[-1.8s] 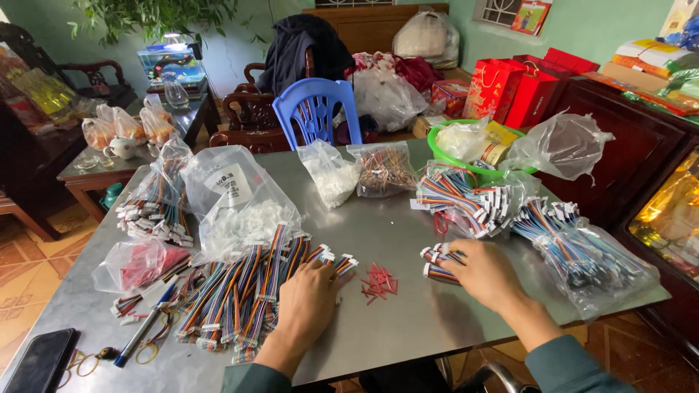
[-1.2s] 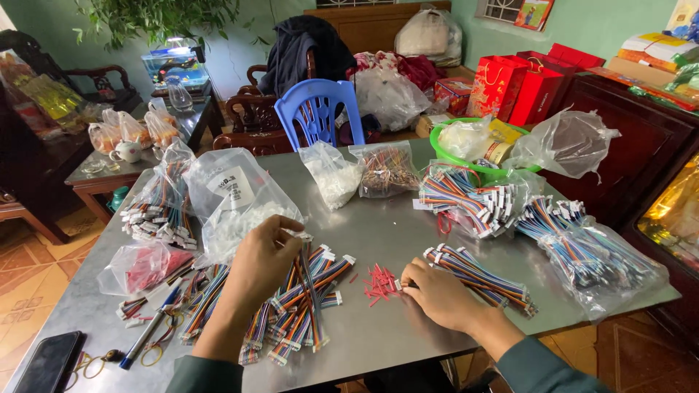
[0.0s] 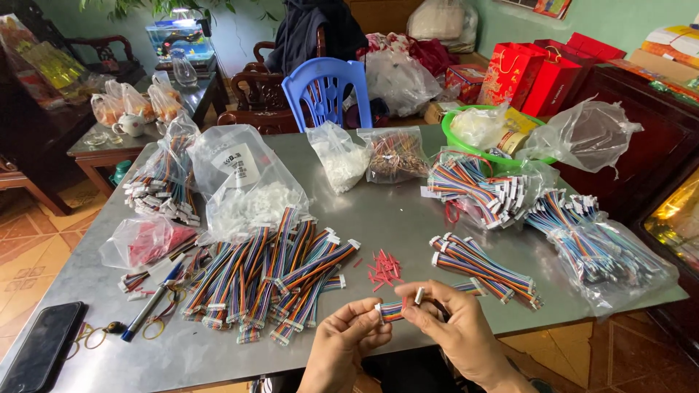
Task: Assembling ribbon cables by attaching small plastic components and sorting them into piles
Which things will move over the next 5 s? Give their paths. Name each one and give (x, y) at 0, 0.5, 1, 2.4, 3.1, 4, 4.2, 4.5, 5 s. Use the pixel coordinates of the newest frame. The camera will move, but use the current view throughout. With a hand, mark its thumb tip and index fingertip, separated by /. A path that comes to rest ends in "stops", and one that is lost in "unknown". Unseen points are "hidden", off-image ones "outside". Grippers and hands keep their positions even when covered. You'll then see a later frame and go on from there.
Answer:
small white connector tool with dark handle: (426, 300) (397, 320) (405, 309) (388, 313) (434, 261) (445, 282) (443, 283) (408, 304) (406, 306)
rainbow ribbon cable: (428, 300) (425, 307) (418, 303) (419, 297) (483, 249) (475, 245) stops
rainbow ribbon cable: (319, 266) (319, 266) (319, 266) (319, 266) hidden (349, 249) (379, 269) (421, 299) (429, 298)
left hand: (377, 315)/(379, 303) (380, 318)/(384, 305) (380, 315)/(381, 308) (381, 315)/(380, 309) (349, 245)/(343, 245) (298, 246)/(302, 234) (331, 281)/(331, 268) (368, 310)/(368, 301) (371, 311)/(373, 302)
right hand: (404, 310)/(396, 294) (390, 323)/(381, 305) (404, 315)/(411, 332) (394, 319)/(409, 335) (425, 270)/(429, 275) (438, 288)/(435, 302) (436, 294)/(424, 299) (400, 308)/(388, 307) (400, 312)/(392, 293)

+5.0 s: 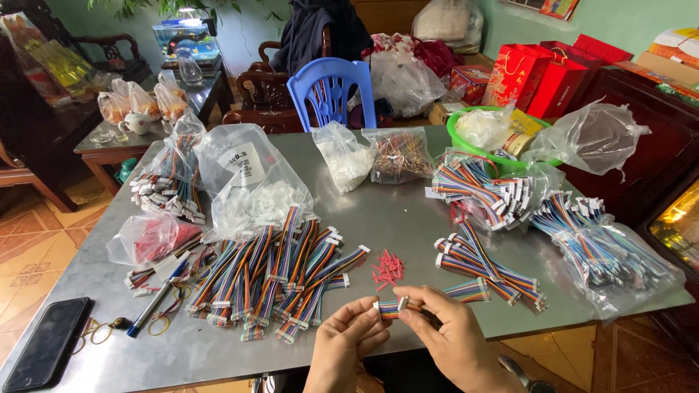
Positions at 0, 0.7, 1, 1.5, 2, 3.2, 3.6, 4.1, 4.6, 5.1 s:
small white connector tool with dark handle: (410, 307) (396, 308) (400, 315) (393, 315) (390, 314) (390, 286) (381, 284) (411, 293) (420, 298) (397, 321)
rainbow ribbon cable: (433, 299) (421, 306) (426, 306) (426, 304) (419, 294) (500, 260) stops
rainbow ribbon cable: (333, 270) (333, 270) (333, 270) (333, 270) (333, 270) hidden (314, 223) (401, 278) (429, 294) (430, 299)
left hand: (375, 312)/(376, 302) (382, 317)/(382, 307) (384, 318)/(385, 309) (391, 321)/(391, 316) (386, 318)/(383, 310) (310, 218)/(332, 199) (274, 201)/(285, 191) (352, 296)/(353, 285) (372, 310)/(374, 298) (381, 316)/(382, 304)
right hand: (403, 312)/(395, 294) (390, 331)/(376, 301) (406, 316)/(426, 333) (399, 319)/(413, 334) (397, 323)/(410, 338) (386, 295)/(390, 297) (386, 289)/(389, 289) (396, 301)/(382, 290) (401, 305)/(392, 282) (393, 322)/(382, 305)

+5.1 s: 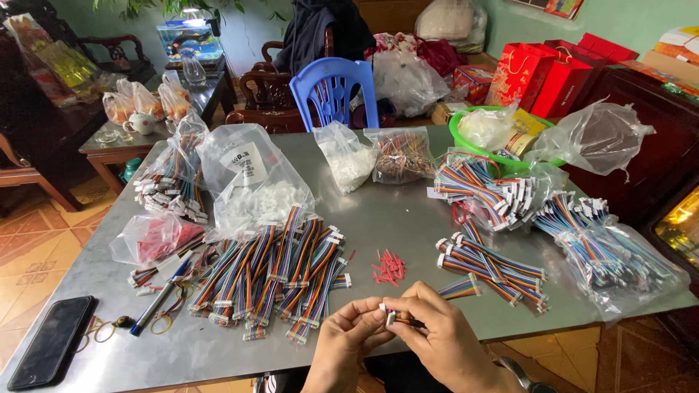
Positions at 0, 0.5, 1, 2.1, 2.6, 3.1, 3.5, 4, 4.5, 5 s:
small white connector tool with dark handle: (398, 319) (406, 307) (393, 313) (410, 279) (401, 276) (392, 273) (392, 270) (400, 275) (409, 277) (429, 292)
rainbow ribbon cable: (431, 298) (428, 301) (424, 300) (423, 294) (469, 248) hidden hidden hidden hidden hidden
rainbow ribbon cable: hidden hidden hidden hidden hidden (309, 219) (304, 220) (362, 247) (377, 257) (406, 285)
left hand: (382, 314)/(383, 303) (380, 311)/(382, 303) (385, 316)/(387, 311) (375, 300)/(375, 294) (329, 248)/(323, 235) (295, 216)/(309, 205) (257, 200)/(271, 190) (327, 294)/(329, 279) (335, 290)/(331, 279) (360, 297)/(359, 289)
right hand: (393, 320)/(383, 303) (404, 311)/(415, 329) (400, 315)/(418, 332) (391, 327)/(410, 295) (464, 262)/(478, 241) (389, 279)/(387, 279) (394, 275)/(395, 278) (401, 287)/(404, 291) (403, 292)/(407, 287) (412, 306)/(409, 306)

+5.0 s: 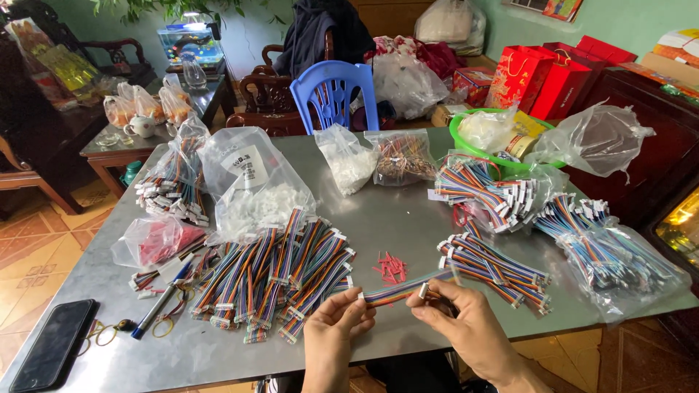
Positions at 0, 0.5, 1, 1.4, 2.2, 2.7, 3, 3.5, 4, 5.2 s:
small white connector tool with dark handle: (430, 295) (429, 295) (403, 319) (406, 310) (394, 314) (391, 314) (409, 285) (400, 283) (392, 282) (452, 300)
rainbow ribbon cable: (407, 288) (428, 296) (427, 307) (429, 304) (425, 301) (423, 300) (423, 303) (469, 258) hidden hidden
left hand: (362, 300)/(360, 292) (377, 314)/(380, 304) (383, 317)/(386, 305) (382, 315)/(383, 304) (388, 319)/(388, 314) (384, 316)/(381, 310) (373, 306)/(374, 300) (340, 242)/(333, 231) (338, 246)/(330, 233) (347, 288)/(355, 278)
right hand: (413, 309)/(411, 309) (406, 310)/(398, 287) (390, 326)/(383, 307) (402, 314)/(401, 330) (400, 320)/(413, 332) (396, 322)/(412, 336) (389, 331)/(408, 300) (462, 272)/(475, 272) (385, 291)/(388, 285) (439, 306)/(432, 301)

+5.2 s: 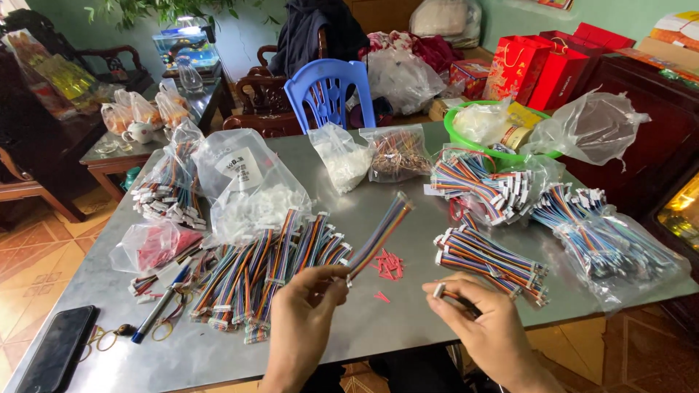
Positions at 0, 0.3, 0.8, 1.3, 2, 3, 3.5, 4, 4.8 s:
small white connector tool with dark handle: (447, 294) (417, 304) (412, 312) (394, 325) (406, 319) (392, 320) (414, 282) (404, 288) (390, 296)
rainbow ribbon cable: (377, 239) (431, 289) (433, 302) (422, 314) (421, 309) (421, 300) (417, 296) (470, 250) hidden
left hand: (342, 285)/(350, 275) (376, 317)/(376, 303) (378, 320)/(381, 306) (383, 321)/(390, 314) (382, 324)/(383, 315) (384, 324)/(383, 318) (371, 310)/(371, 304) (351, 254)/(337, 247) (287, 218)/(308, 214)
right hand: (435, 300)/(428, 295) (403, 311)/(393, 306) (406, 319)/(397, 296) (389, 331)/(379, 309) (405, 324)/(416, 340) (396, 324)/(416, 340) (409, 327)/(415, 286) (469, 266)/(488, 243) (392, 300)/(398, 300)

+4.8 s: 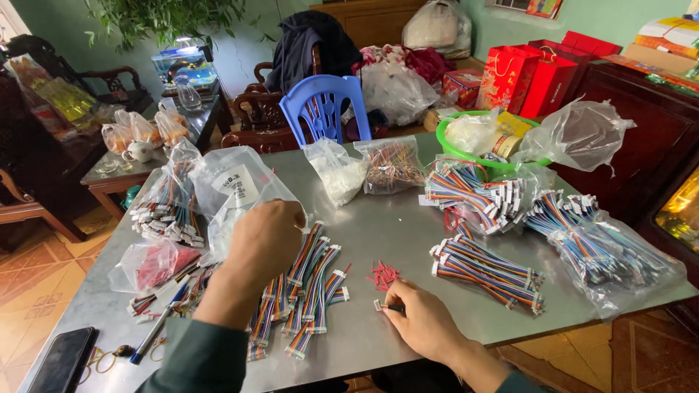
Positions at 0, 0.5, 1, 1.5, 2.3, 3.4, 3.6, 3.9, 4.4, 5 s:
small white connector tool with dark handle: (386, 307) (392, 296) (400, 296) (401, 296) (419, 321) (396, 336) (397, 335) (397, 329) (385, 342) (398, 324)
rainbow ribbon cable: (299, 231) (355, 253) (364, 264) (365, 267) (410, 301) (412, 322) (412, 321) (410, 320) (410, 325) (414, 316)
left hand: (280, 232)/(301, 227) (303, 286)/(302, 270) (324, 309)/(323, 294) (324, 305)/(323, 293) (362, 324)/(363, 312) (378, 330)/(383, 321) (377, 331)/(382, 322) (375, 329)/(384, 322) (373, 329)/(379, 322) (374, 331)/(376, 322)
right hand: (389, 311)/(394, 311) (387, 303)/(393, 311) (399, 300)/(394, 303) (401, 301)/(396, 305) (400, 329)/(388, 320) (380, 341)/(373, 323) (380, 342)/(372, 322) (380, 344)/(373, 323) (381, 342)/(369, 315) (397, 329)/(416, 343)

